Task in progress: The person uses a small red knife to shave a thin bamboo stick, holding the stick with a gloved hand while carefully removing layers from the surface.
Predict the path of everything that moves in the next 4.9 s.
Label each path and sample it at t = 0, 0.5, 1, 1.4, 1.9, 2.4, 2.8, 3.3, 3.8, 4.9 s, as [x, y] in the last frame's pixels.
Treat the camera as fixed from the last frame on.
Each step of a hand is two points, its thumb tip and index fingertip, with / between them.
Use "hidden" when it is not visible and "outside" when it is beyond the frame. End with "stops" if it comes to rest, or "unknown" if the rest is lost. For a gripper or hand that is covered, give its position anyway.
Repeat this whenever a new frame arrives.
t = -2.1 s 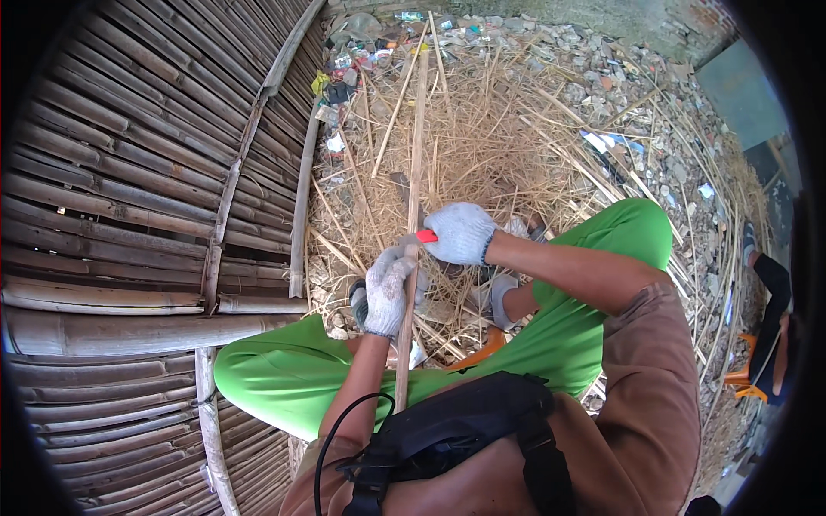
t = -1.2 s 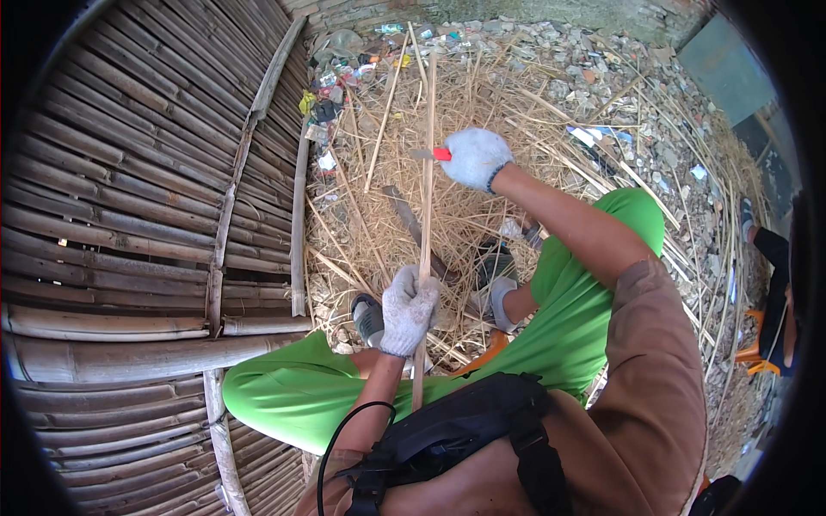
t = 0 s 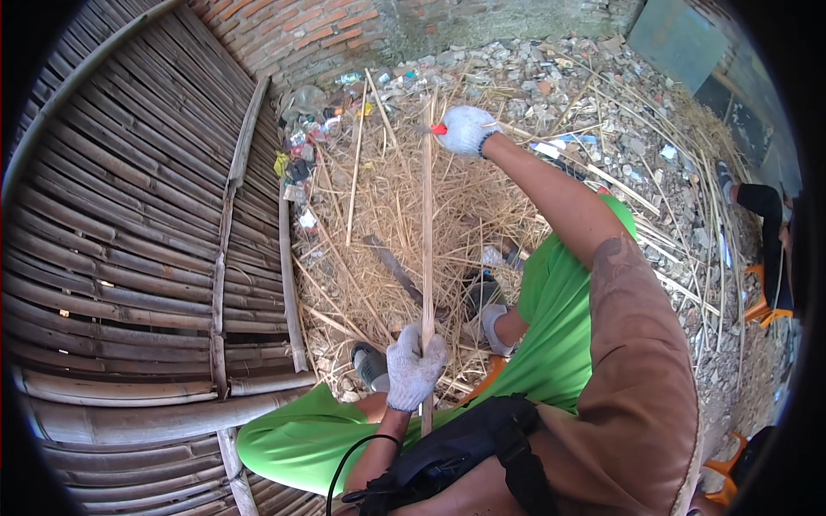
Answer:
thin bamboo stick: [429, 264] [423, 269] [389, 271] [389, 299] [382, 298] [385, 299] [393, 286] [396, 277] [399, 284] [402, 292]
small red utility knife: [440, 129] [459, 126] [430, 218] [485, 324] [423, 212] [428, 242] [409, 283] [413, 285] [414, 286] [413, 272]
left hand: [440, 338]/[431, 335] [435, 326]/[431, 327] [402, 315]/[408, 315] [399, 316]/[405, 318] [387, 312]/[398, 310] [385, 314]/[404, 310] [395, 318]/[409, 311] [398, 319]/[408, 314] [395, 318]/[408, 315] [408, 320]/[408, 326]
right hand: [440, 137]/[451, 136] [452, 137]/[469, 138] [405, 219]/[417, 262] [538, 310]/[530, 359] [405, 236]/[426, 245] [418, 257]/[436, 246] [411, 289]/[426, 280] [410, 293]/[425, 282] [416, 297]/[428, 284] [413, 278]/[433, 270]

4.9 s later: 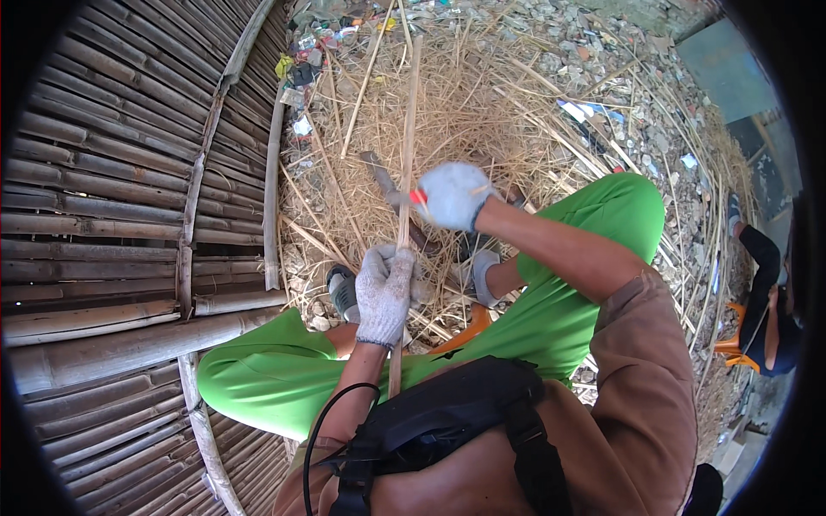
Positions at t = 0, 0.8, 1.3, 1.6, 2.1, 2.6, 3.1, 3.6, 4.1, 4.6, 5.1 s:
thin bamboo stick: [404, 217] [400, 221] [403, 211] [398, 206] [412, 201] [439, 192] [456, 189] [385, 217] [409, 225] [403, 226] [428, 212]
small red utility knife: [418, 197] [415, 207] [415, 226] [409, 213] [433, 145] [475, 73] [559, 25] [429, 163] [426, 161] [418, 178] [487, 50]
left hand: [406, 251]/[403, 257] [404, 247]/[400, 254] [405, 252]/[400, 257] [400, 245]/[395, 249] [411, 251]/[407, 254] [434, 268]/[425, 271] [446, 266]/[439, 267] [383, 234]/[389, 234] [406, 247]/[412, 250] [400, 250]/[406, 254] [420, 265]/[424, 268]
right hand: [418, 204]/[440, 200] [425, 207]/[436, 204] [421, 232]/[440, 227] [419, 218]/[435, 210] [435, 155]/[448, 154] [474, 84]/[486, 90] [557, 32]/[568, 34] [423, 170]/[444, 168] [427, 178]/[439, 178] [421, 183]/[435, 185] [489, 55]/[500, 54]

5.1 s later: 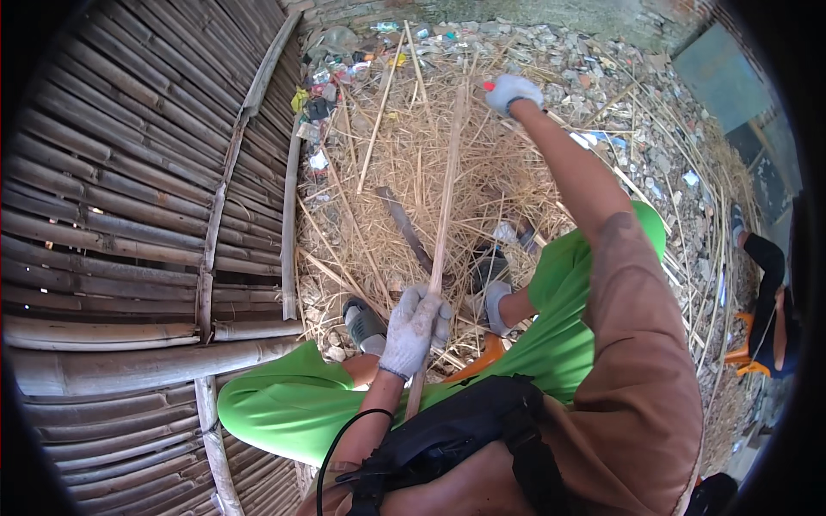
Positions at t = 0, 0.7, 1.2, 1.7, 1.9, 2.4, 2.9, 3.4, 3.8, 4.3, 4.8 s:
thin bamboo stick: [440, 248] [417, 267] [381, 294] [371, 303] [377, 300] [395, 306] [402, 304] [399, 308] [400, 306] stops
small red utility knife: [489, 86] [437, 195] [482, 237] stops
long machete with dark handle: [409, 233] [409, 233] [409, 237] [425, 205] [445, 185] [418, 276] [400, 266] [391, 289] [394, 286] [395, 292] [397, 268]
left hand: [435, 298]/[438, 300] [415, 278]/[422, 282] [385, 292]/[388, 295] [375, 306]/[378, 305] [381, 300]/[384, 305] [398, 296]/[407, 310] [404, 297]/[408, 314] [398, 294]/[401, 310] [400, 292]/[407, 309] [402, 300]/[404, 311] [406, 303]/[406, 314]
right hand: [491, 93]/[501, 90] [423, 208]/[441, 210] [425, 252]/[434, 238] [429, 217]/[438, 225] [465, 204]/[475, 186] [445, 289]/[450, 280] [432, 273]/[433, 269] [424, 297]/[426, 286] [425, 303]/[430, 294] [425, 294]/[429, 293] [421, 270]/[424, 272]

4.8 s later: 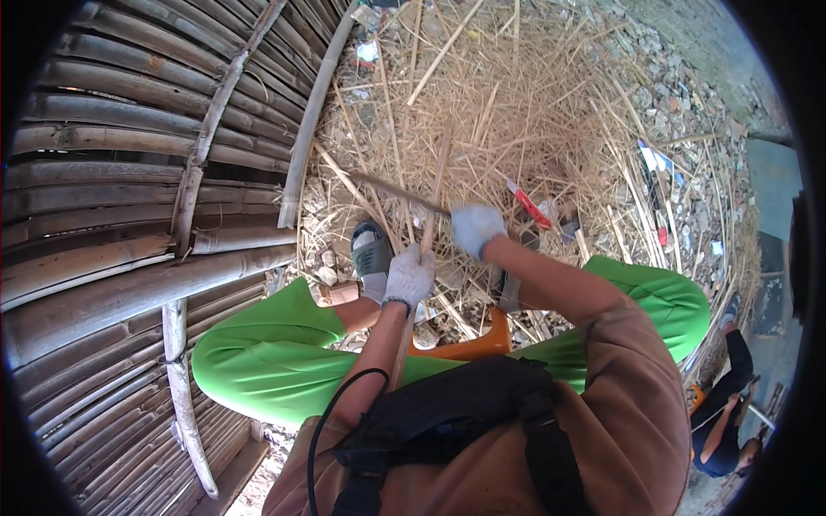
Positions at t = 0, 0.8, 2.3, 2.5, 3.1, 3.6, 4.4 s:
thin bamboo stick: [427, 245] [427, 239] [445, 248] [443, 247] [481, 235] [468, 244] [481, 261]
long machete with dark handle: [435, 208] [446, 176] [461, 177] [475, 152] [517, 120] [497, 156] [532, 148]
left hand: [431, 250]/[425, 261] [429, 254]/[424, 262] [447, 262]/[443, 270] [447, 268]/[443, 277] [458, 305]/[458, 278] [470, 260]/[464, 266] [472, 283]/[467, 290]
right hand: [458, 218]/[459, 220] [463, 188]/[464, 187] [477, 204]/[480, 204] [493, 181]/[496, 179] [521, 175]/[519, 165] [518, 192]/[517, 184] [536, 183]/[533, 181]

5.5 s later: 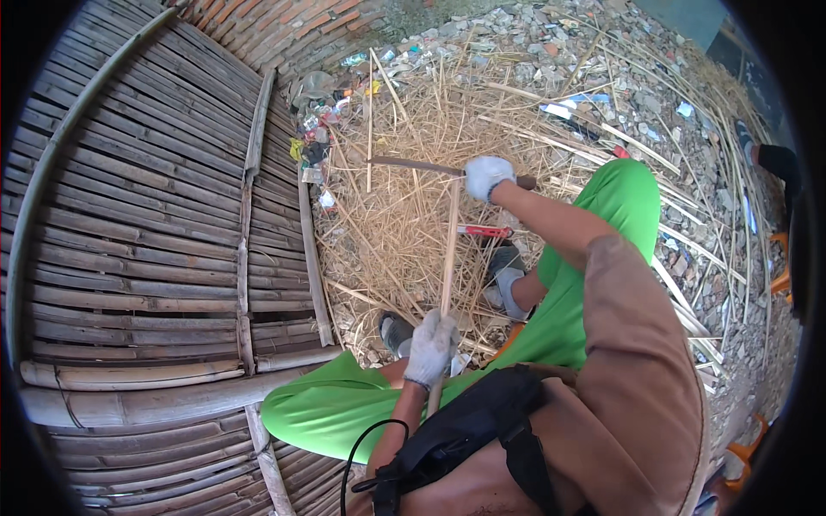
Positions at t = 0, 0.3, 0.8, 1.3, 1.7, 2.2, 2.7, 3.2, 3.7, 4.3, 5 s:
thin bamboo stick: [447, 290] [417, 296] [430, 297] [425, 299] [417, 282] [392, 280] [402, 288] [420, 295] [434, 285] [406, 300] [418, 303]
long machete with dark handle: [449, 169] [414, 289] [420, 266] [424, 259] [500, 145] [443, 140] [457, 191] [421, 263] [466, 164] [461, 192] [444, 199]
left hand: [447, 317]/[448, 327] [427, 307]/[428, 316] [438, 311]/[439, 320] [434, 313]/[436, 323] [423, 308]/[427, 305] [392, 264]/[400, 254] [399, 263]/[411, 256] [427, 269]/[430, 270] [439, 274]/[443, 265] [400, 267]/[415, 263] [414, 268]/[424, 267]
right hand: [468, 191]/[468, 190] [448, 269]/[449, 268] [453, 257]/[454, 256] [456, 251]/[455, 250] [504, 162]/[506, 163] [458, 164]/[453, 169] [472, 202]/[481, 201] [447, 256]/[451, 249] [479, 181]/[493, 186] [463, 201]/[475, 200] [455, 210]/[472, 209]

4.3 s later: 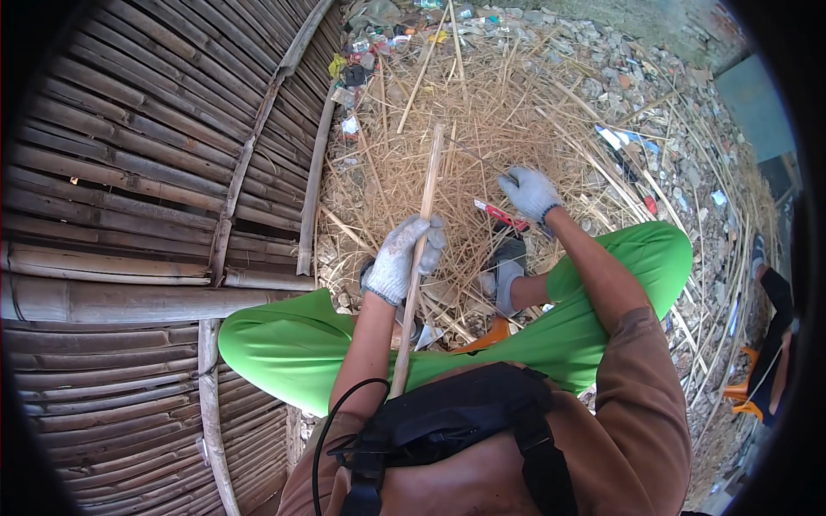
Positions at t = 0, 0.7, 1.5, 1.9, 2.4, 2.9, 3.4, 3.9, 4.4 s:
thin bamboo stick: [417, 258] [423, 264] [432, 267] [452, 262] [436, 267] [433, 265] [429, 272] [453, 266] [455, 278]
long machete with dark handle: [501, 170] [483, 170] [453, 228] [521, 166] [455, 221] [555, 147] [474, 184] [544, 149] [503, 146]
left hand: [425, 221]/[439, 222] [432, 226]/[441, 229] [446, 237]/[449, 248] [466, 246]/[466, 259] [447, 240]/[446, 251] [445, 246]/[447, 258] [444, 238]/[449, 245] [464, 254]/[462, 264] [471, 256]/[476, 261]
right hand: [501, 179]/[511, 183] [491, 185]/[505, 191] [465, 236]/[473, 233] [522, 175]/[531, 182] [466, 229]/[473, 227] [553, 159]/[561, 167] [479, 194]/[488, 196] [541, 163]/[551, 172] [489, 156]/[496, 170]

